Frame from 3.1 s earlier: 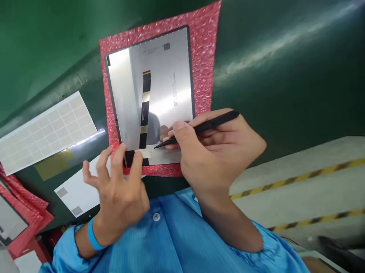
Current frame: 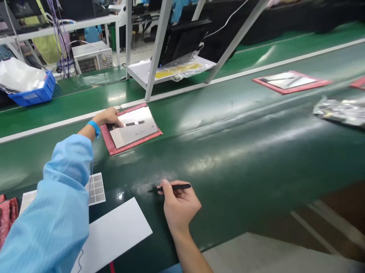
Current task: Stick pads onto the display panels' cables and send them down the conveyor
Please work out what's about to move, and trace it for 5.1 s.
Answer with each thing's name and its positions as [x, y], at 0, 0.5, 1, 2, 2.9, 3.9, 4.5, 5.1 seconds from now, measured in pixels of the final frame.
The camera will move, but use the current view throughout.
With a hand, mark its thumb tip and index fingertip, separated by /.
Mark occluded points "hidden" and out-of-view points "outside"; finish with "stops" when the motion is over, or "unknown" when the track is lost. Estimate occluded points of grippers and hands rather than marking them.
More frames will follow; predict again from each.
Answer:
black tweezers: [171, 188] [212, 196] [224, 212] [89, 211] [125, 211] [169, 203] stops
display panel on pink bubble wrap: [132, 127] [173, 147] [155, 194] [157, 190] stops
small yellow tape piece: hidden hidden hidden hidden [110, 223] [147, 215] stops
left hand: [126, 123]/[122, 121] [149, 153]/[132, 154] [136, 213]/[133, 211] [83, 233]/[81, 217] [77, 233]/[77, 219] [141, 227]/[141, 215] stops
right hand: [163, 178]/[170, 185] [214, 183]/[209, 188] [215, 196]/[221, 207] [80, 210]/[89, 209] [116, 207]/[129, 206] [159, 199]/[162, 201] stops

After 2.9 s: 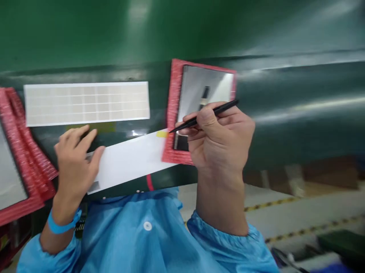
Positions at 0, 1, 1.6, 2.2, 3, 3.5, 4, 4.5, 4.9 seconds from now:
black tweezers: [204, 117] [253, 118] [254, 118] [252, 118] [260, 121] [237, 127] [120, 148] [108, 141] [148, 138]
grey adhesive pad: [74, 163] [74, 163] [74, 163] [74, 163] [74, 163] [74, 163] [74, 163] [74, 163] [128, 162]
small yellow tape piece: [162, 134] [204, 133] [204, 132] [203, 132] [193, 134] [192, 145] [192, 145] [192, 145] hidden
left hand: [102, 146]/[101, 132] [186, 145]/[193, 133] [184, 145]/[191, 133] [185, 146]/[190, 133] [204, 157]/[198, 134] [174, 155]/[167, 136] [100, 180]/[90, 161] [104, 174]/[93, 156] [99, 174]/[89, 155]
right hand: [200, 105]/[202, 114] [230, 115]/[237, 116] [229, 115]/[234, 116] [227, 115]/[236, 118] [240, 110]/[246, 119] [229, 117]/[243, 126] [104, 148]/[119, 146] [93, 145]/[106, 141] [134, 135]/[147, 134]

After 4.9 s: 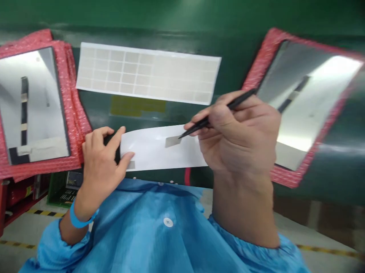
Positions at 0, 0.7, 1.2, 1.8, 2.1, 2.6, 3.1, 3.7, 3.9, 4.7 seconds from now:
black tweezers: [217, 114] [351, 117] outside outside outside outside outside outside stops
grey adhesive pad: [173, 141] [272, 130] [277, 116] [279, 115] [268, 120] [271, 117] [273, 113] [276, 115] [275, 115] [268, 122]
left hand: [126, 151]/[121, 129] [243, 133]/[254, 123] [239, 126]/[262, 111] [241, 126]/[263, 111] [239, 126]/[268, 110] [247, 126]/[263, 110] [249, 123]/[264, 108] [242, 124]/[264, 108] [243, 125]/[264, 108] [239, 125]/[270, 110]
right hand: [205, 105]/[211, 111] [331, 99]/[333, 114] [334, 85]/[340, 97] [334, 85]/[343, 95] [334, 82]/[342, 93] unknown

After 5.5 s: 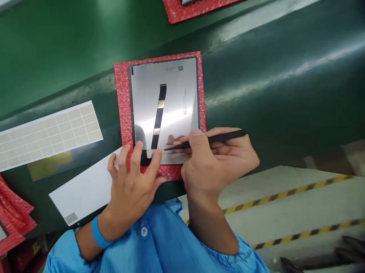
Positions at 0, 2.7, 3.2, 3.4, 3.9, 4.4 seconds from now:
black tweezers: [205, 141] [254, 105] [281, 93] [283, 108] [74, 159] [87, 159]
display panel on pink bubble wrap: [197, 5] outside [160, 123] [157, 135] [157, 141] [157, 141]
left hand: [162, 172]/[157, 151] outside [170, 139]/[147, 135] [148, 180]/[141, 172] [71, 171]/[74, 159] [81, 171]/[85, 164]
right hand: [190, 126]/[203, 138] [261, 79]/[240, 100] [335, 66]/[303, 68] [345, 74]/[311, 87] [51, 162]/[82, 148] [74, 158]/[91, 153]

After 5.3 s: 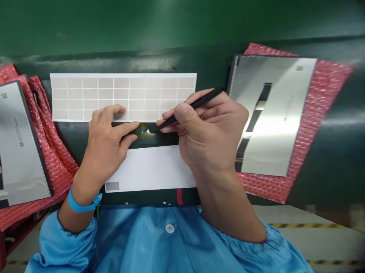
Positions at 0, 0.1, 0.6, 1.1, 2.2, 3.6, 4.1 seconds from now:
black tweezers: [189, 109] [241, 106] [335, 131] [349, 127] [356, 137] [131, 174] [128, 180]
grey adhesive pad: [112, 186] [112, 186] [112, 186] [112, 186] [112, 186] [112, 186] [109, 194]
small yellow tape piece: [149, 131] [173, 135] [286, 151] [305, 144] [250, 150] [222, 173] [222, 173]
left hand: [130, 132]/[137, 124] [129, 131]/[136, 122] [238, 157]/[248, 149] [229, 156]/[245, 147] [234, 167]/[250, 149] [111, 192]/[115, 172] [110, 191]/[115, 171]
right hand: [174, 100]/[184, 108] [232, 95]/[228, 106] [329, 118]/[319, 125] [307, 117]/[323, 126] [327, 123]/[347, 133] [112, 180]/[123, 177] [109, 185]/[126, 181]

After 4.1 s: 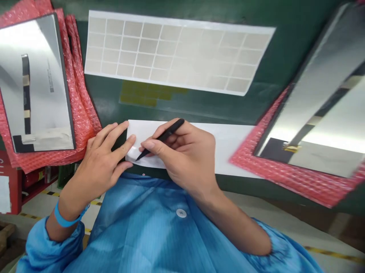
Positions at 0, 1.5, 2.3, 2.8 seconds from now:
black tweezers: [160, 140] outside outside outside
grey adhesive pad: [132, 155] [338, 133] [324, 137] [304, 141]
left hand: [127, 159]/[136, 139] [280, 147]/[303, 127] [267, 147]/[313, 132] [285, 151]/[315, 133]
right hand: [138, 141]/[155, 143] outside outside outside

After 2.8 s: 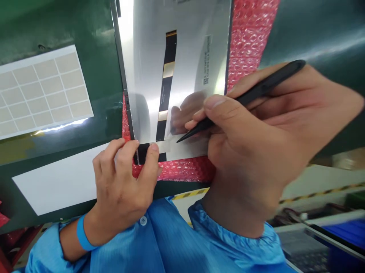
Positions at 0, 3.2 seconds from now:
black tweezers: [242, 101] outside
right hand: [201, 103]/[221, 106] outside/[313, 16]

